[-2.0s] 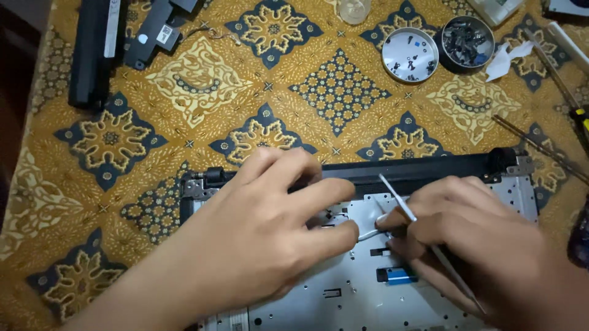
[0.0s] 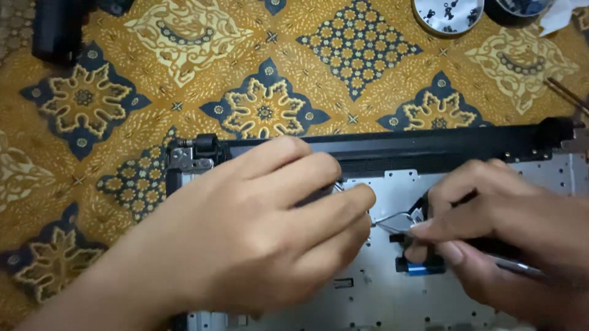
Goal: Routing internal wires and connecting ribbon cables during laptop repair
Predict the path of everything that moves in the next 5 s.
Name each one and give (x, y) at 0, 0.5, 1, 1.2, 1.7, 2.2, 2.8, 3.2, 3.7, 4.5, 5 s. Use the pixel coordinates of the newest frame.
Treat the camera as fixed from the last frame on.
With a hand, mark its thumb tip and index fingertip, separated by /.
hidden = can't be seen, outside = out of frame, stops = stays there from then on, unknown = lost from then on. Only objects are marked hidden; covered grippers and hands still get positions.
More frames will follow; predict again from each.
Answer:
thin metal spudger: (479, 255) (493, 253) (505, 251) (531, 217) (486, 266) (434, 278) (476, 275) (502, 272) outside outside outside
black and white antenna wires: (391, 219) (395, 211) (411, 221) (411, 223) (407, 221) (401, 214) (409, 219) (417, 242) (432, 244) (411, 240) (411, 240)
left hand: (371, 213)/(340, 215) (376, 185)/(356, 194) (385, 194)/(371, 211) (389, 203)/(388, 223) (400, 221)/(407, 216) (404, 222)/(413, 225) (408, 222)/(418, 223) (403, 226)/(417, 225) (402, 253)/(425, 246) (268, 275)/(315, 240) outside/(270, 239)

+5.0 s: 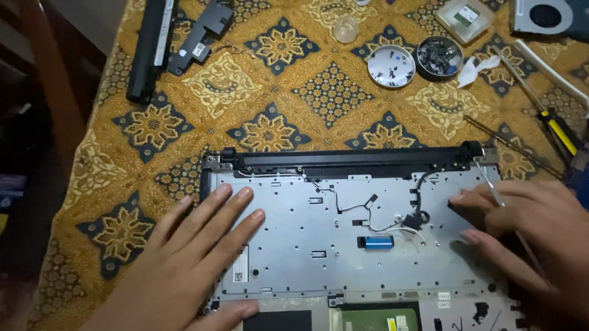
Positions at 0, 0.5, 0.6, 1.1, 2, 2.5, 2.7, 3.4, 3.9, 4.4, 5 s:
thin metal spudger: (512, 224) (545, 206) (544, 210) (535, 202) (521, 189) stops
black laptop speaker module: (200, 40) (200, 40) (200, 40) (200, 40) (181, 45) (370, 196) (365, 198) (367, 172) (359, 173) (446, 132) (388, 195)
left hand: (260, 303)/(268, 210) (219, 214)/(225, 155) (221, 188)/(227, 141) (190, 74)/(164, 34) (156, 55)/(162, 29) (322, 214)/(324, 178) (329, 221)/(331, 182) (276, 166)/(286, 160) (290, 167)/(296, 169) (288, 162)/(298, 151) (289, 204)/(315, 183)
right hand: (468, 240)/(483, 243) (491, 229)/(508, 197) (488, 241)/(505, 199) (490, 224)/(503, 203) (517, 204)/(513, 186) (426, 247)/(430, 159) (406, 228)/(397, 181) (415, 203)/(404, 169) (406, 203)/(394, 170) (498, 159)/(487, 146) (454, 200)/(428, 198)

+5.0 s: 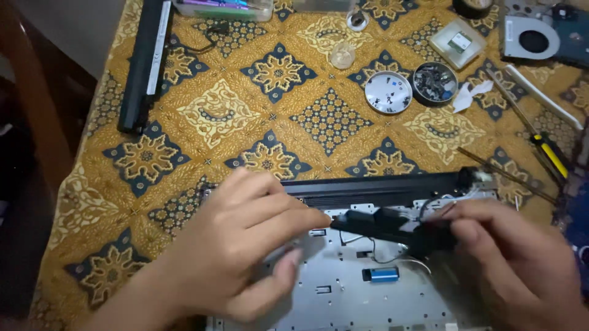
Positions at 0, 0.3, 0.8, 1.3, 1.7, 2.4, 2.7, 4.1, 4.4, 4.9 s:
black laptop speaker module: (394, 230) (371, 236) (362, 225) (357, 220) (363, 217) (362, 214) (364, 215) (368, 221) stops
left hand: (299, 250)/(322, 224) (331, 251)/(330, 221) (318, 226)/(320, 219) (313, 223)/(308, 218) (311, 218)/(314, 210) (308, 218)/(316, 202) (310, 217)/(318, 201) (325, 250)/(311, 221) stops
right hand: (457, 231)/(431, 227) (434, 237)/(420, 224) (406, 237)/(402, 220) (404, 246)/(405, 223) (416, 239)/(410, 221) (425, 230)/(417, 221) (419, 241)/(419, 220) (418, 232)/(418, 197) (428, 222)/(417, 197) (429, 226)/(419, 199)

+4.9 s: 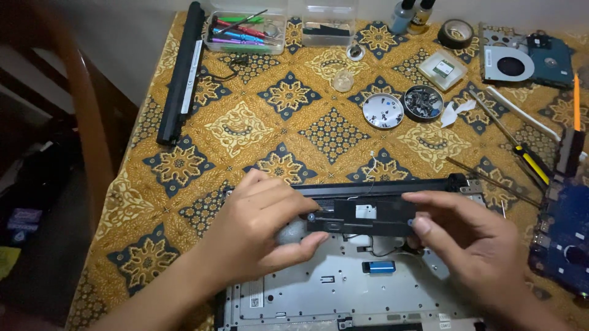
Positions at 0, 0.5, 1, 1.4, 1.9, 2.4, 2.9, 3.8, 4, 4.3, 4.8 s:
black laptop speaker module: (363, 216) (374, 196) (366, 206) stops
left hand: (326, 237)/(313, 213) (329, 212)/(329, 194) (321, 214)/(324, 206) (318, 213)/(323, 209) (322, 207)/(321, 204) (321, 210)/(319, 211) (329, 214)/(334, 210) (333, 218)/(353, 212) (334, 225)/(359, 220) (336, 234)/(361, 223) (335, 234)/(364, 226)
right hand: (419, 223)/(410, 199) (431, 201)/(432, 175) (421, 225)/(414, 214) (421, 230)/(414, 218) (404, 222)/(410, 216) (410, 226)/(415, 206) (407, 225)/(400, 200) (382, 265)/(372, 244) (378, 257)/(377, 239) (384, 239)/(382, 229) (381, 255)/(375, 244)

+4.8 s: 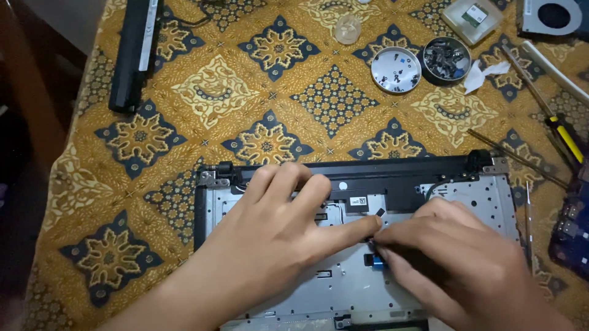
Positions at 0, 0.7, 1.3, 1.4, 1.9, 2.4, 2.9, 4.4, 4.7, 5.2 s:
blue ribbon cable: (378, 260) (378, 260) (378, 260) (378, 260) (378, 260) (383, 261) (389, 264) (388, 263) (391, 259) (391, 264)
left hand: (334, 229)/(371, 219) (378, 248)/(367, 238) (363, 251)/(355, 242) (362, 250)/(355, 243) (372, 246)/(364, 249) (377, 255)/(369, 251) (378, 257)/(373, 252) (316, 221)/(309, 222) (327, 239)/(336, 247) (339, 252)/(350, 257)
right hand: (388, 253)/(381, 238) (390, 251)/(383, 237) (392, 260)/(374, 240) (393, 257)/(378, 240) (411, 267)/(404, 249) (393, 260)/(397, 247) (399, 266)/(410, 257) (400, 274)/(404, 250) (406, 265)/(411, 249) (409, 268)/(409, 250)

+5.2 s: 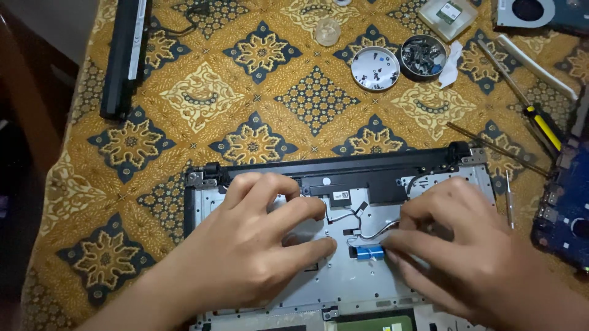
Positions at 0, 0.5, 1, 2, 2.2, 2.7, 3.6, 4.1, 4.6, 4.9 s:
black and white antenna wires: (362, 233) (362, 233) (362, 233) (373, 229) (375, 230) (381, 229) (375, 221) (378, 229) (370, 236) (371, 233)
black display cable with connector: hidden hidden hidden (408, 222) (403, 234) (404, 228) (407, 218) (408, 219) (413, 222) hidden
left hand: (317, 241)/(329, 246) (326, 247)/(343, 240) (322, 248)/(348, 241) (330, 242)/(370, 236) (333, 235)/(371, 235) (336, 238)/(373, 234) (326, 230)/(368, 230) (323, 227)/(379, 235) (314, 235)/(335, 233) (337, 244)/(364, 229)
right hand: (388, 256)/(388, 238) (394, 253)/(391, 233) (363, 265)/(360, 246) (390, 218)/(392, 213) (405, 229)/(397, 212) (410, 246)/(398, 240) (433, 217)/(420, 215) (418, 238)/(405, 228) (435, 225)/(428, 213) (373, 248)/(373, 219)

